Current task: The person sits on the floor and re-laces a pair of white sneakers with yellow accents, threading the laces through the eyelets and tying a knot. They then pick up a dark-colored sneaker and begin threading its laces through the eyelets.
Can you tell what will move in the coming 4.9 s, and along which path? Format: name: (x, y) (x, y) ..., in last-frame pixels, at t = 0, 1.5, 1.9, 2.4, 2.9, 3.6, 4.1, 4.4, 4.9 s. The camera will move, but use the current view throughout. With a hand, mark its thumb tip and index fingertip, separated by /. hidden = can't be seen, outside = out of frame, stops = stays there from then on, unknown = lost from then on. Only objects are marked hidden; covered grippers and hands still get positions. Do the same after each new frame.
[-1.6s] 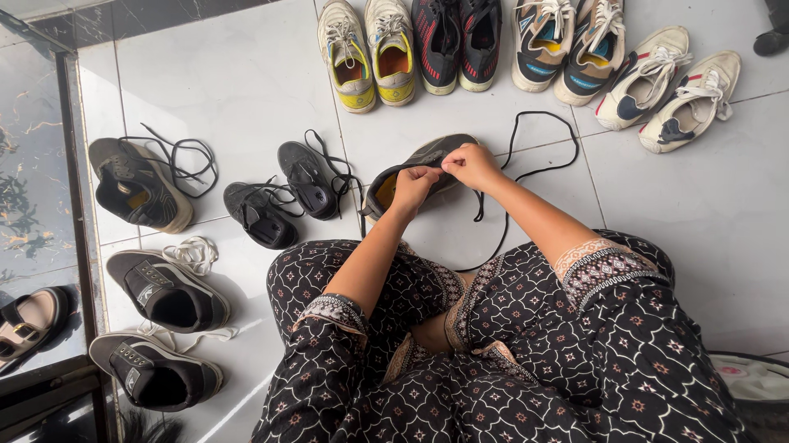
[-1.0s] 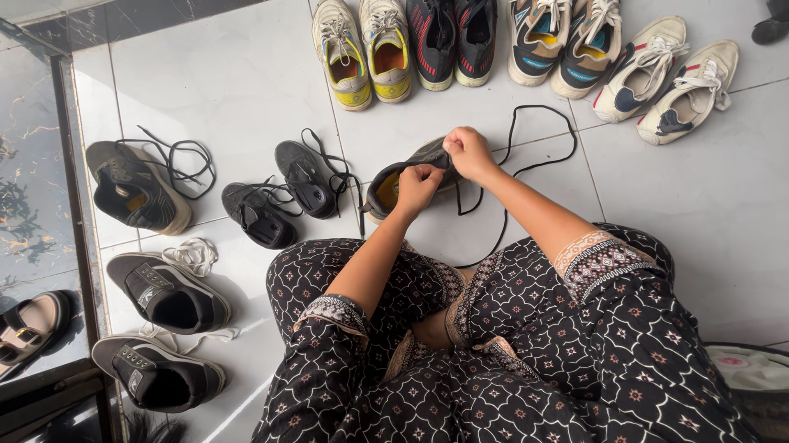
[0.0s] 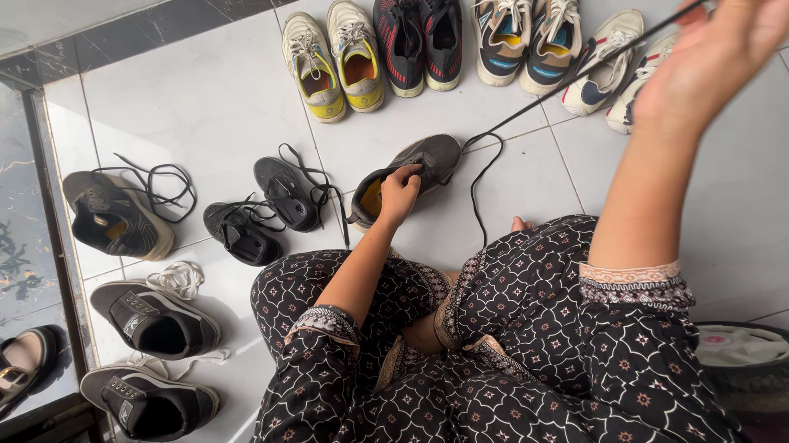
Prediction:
dark gray sneaker with yellow insole: (408, 176) (404, 113) (406, 113) (413, 116) (422, 120) (431, 145) (431, 178) (439, 181) (416, 191)
black shoelace: (555, 90) (455, 41) (473, 70) (495, 97) (500, 108) (534, 152) (463, 224) (456, 129) (477, 125)
left hand: (415, 178)/(418, 167) (391, 133)/(388, 115) (394, 142)/(389, 122) (399, 147)/(396, 126) (413, 155)/(411, 131) (410, 153)/(416, 134) (415, 166)/(432, 150) (417, 174)/(432, 166) (405, 181)/(414, 176)
right hand: outside (415, 130)/(413, 117) (416, 129)/(423, 119) (420, 130)/(433, 121) (428, 127)/(448, 135) (432, 135)/(435, 134) (438, 142)/(442, 137) (477, 84)/(476, 86) (633, 13)/(620, 18)

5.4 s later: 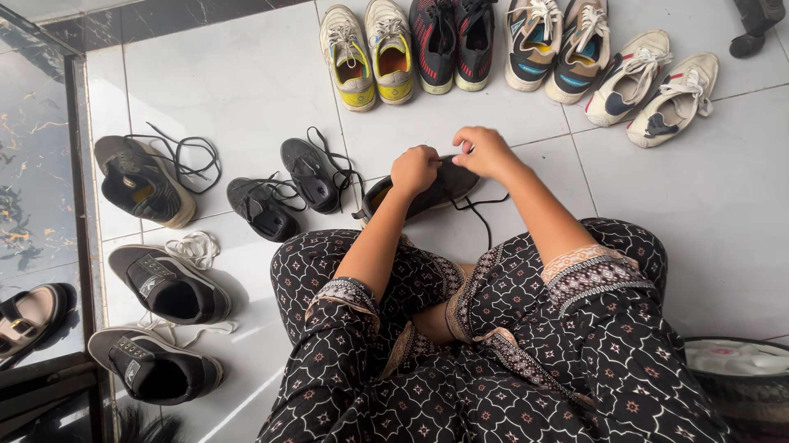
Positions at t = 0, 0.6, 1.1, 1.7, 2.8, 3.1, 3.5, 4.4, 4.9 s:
dark gray sneaker with yellow insole: (430, 188) (427, 178) (427, 183) (422, 177) (432, 178) (432, 178) (432, 178) (432, 178) (438, 173)
black shoelace: (478, 207) (473, 204) (469, 201) (476, 169) (471, 147) (469, 162) (506, 152) (569, 185) (534, 157)
left hand: (437, 163)/(436, 164) (430, 139)/(430, 136) (434, 165)/(432, 148) (443, 160)/(442, 153) (430, 116)/(444, 118) (432, 121)/(445, 123) (487, 163)/(498, 173) (599, 116)/(611, 115) (447, 158)/(438, 146)
right hand: (454, 158)/(456, 142) (443, 166)/(447, 151) (438, 143)/(442, 142) (483, 109)/(485, 75) (483, 204)/(490, 200) (470, 211)/(477, 217) (537, 125)/(532, 130) (545, 161)/(539, 154) (567, 119)/(566, 125)

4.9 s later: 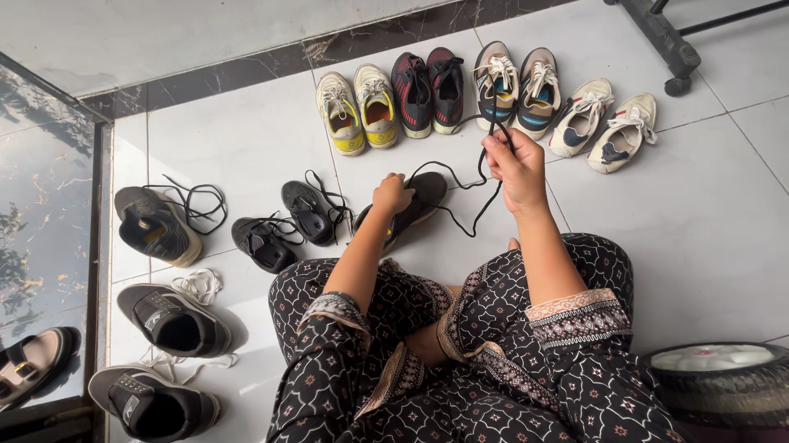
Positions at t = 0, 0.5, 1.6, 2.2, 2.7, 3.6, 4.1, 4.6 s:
black shoelace: (481, 182) (477, 162) (491, 163) (433, 162) (434, 206) (466, 236) (486, 149) (469, 142)
left hand: (412, 191)/(405, 182) (397, 171)/(392, 177) (517, 1)/(518, 15) (412, 134)/(407, 137) (421, 201)/(413, 199) (422, 147)/(418, 151) (484, 8)/(494, 21) outside/(459, 8)
right hand: (489, 143)/(490, 148) (490, 140)/(490, 146) outside/(548, 11) (442, 162)/(453, 164) (429, 203)/(436, 203) (474, 138)/(473, 147) outside/(511, 6) unknown

